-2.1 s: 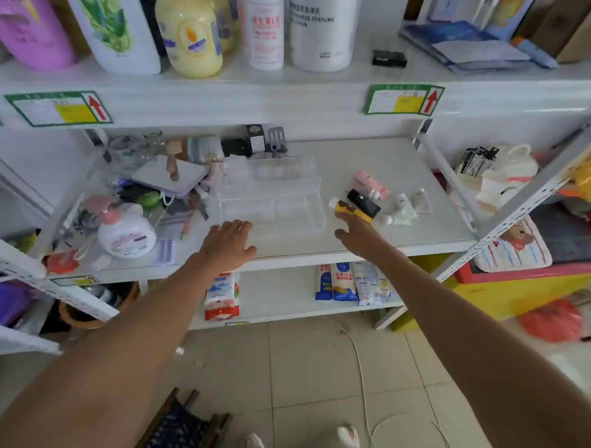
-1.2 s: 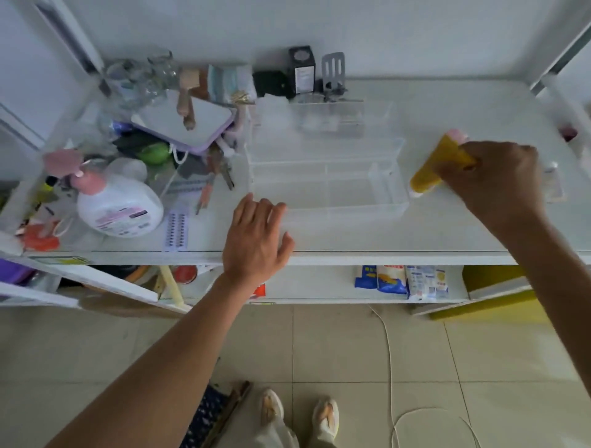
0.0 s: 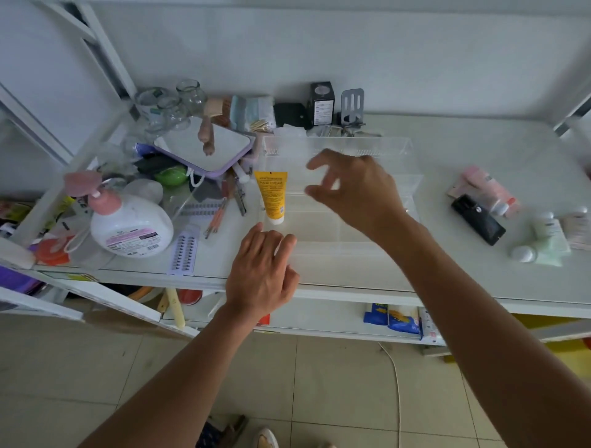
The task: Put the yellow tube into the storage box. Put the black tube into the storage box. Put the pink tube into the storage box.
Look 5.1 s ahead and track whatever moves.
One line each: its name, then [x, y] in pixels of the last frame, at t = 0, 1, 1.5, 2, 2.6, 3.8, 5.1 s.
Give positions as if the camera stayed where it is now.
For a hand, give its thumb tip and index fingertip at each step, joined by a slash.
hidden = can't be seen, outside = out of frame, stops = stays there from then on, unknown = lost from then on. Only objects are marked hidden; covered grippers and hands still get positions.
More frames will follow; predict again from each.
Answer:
black tube: [478, 219] [462, 216] [339, 184] [297, 203] stops
pale pink tube with white cap: [476, 197] [476, 197] [476, 197] [476, 197] hidden [399, 169] [309, 205]
right hand: [306, 188]/[309, 168] [467, 230]/[487, 214] [342, 171]/[350, 173] [301, 193]/[305, 186] [456, 176]/[444, 175] [397, 156]/[403, 159] [432, 194]/[425, 189]

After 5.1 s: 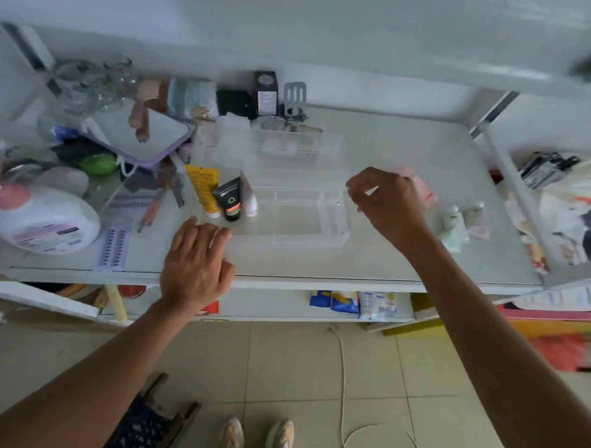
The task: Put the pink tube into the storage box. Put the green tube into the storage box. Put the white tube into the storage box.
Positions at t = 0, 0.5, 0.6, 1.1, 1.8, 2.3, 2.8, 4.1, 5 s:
pink tube with cartoon face: [418, 186] [418, 186] [418, 186] [412, 186] [264, 193] [261, 200] stops
left hand: [219, 259]/[220, 234] [220, 258]/[214, 230] [217, 260]/[211, 232] [216, 262]/[212, 231] [218, 261]/[216, 232] [219, 257]/[214, 229] [214, 259]/[214, 232] [212, 259]/[214, 236] [214, 257]/[206, 227]
right hand: [352, 192]/[347, 188] [419, 198]/[432, 186] [413, 204]/[429, 190] [421, 184]/[428, 181] [269, 185]/[265, 176] [325, 182]/[328, 165] [419, 247]/[433, 236] [281, 201]/[288, 180] [447, 234]/[469, 220]

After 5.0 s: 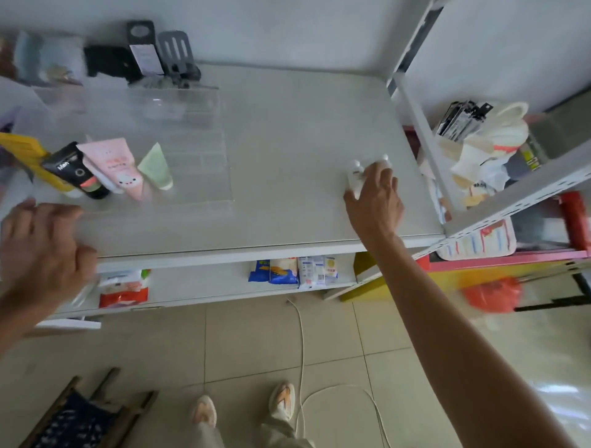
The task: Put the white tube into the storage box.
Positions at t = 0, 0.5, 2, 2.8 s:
white tube: [356, 179] [331, 200] [180, 166] [180, 166]
beige tube with white cap: [384, 164] [384, 164] [357, 163] [163, 177]
left hand: [68, 239]/[54, 205] [77, 237]/[55, 212] [84, 237]/[66, 214] [86, 240]/[77, 213]
right hand: [350, 192]/[372, 174] [338, 192]/[347, 203] [350, 166]/[355, 172] [160, 180]/[169, 168]

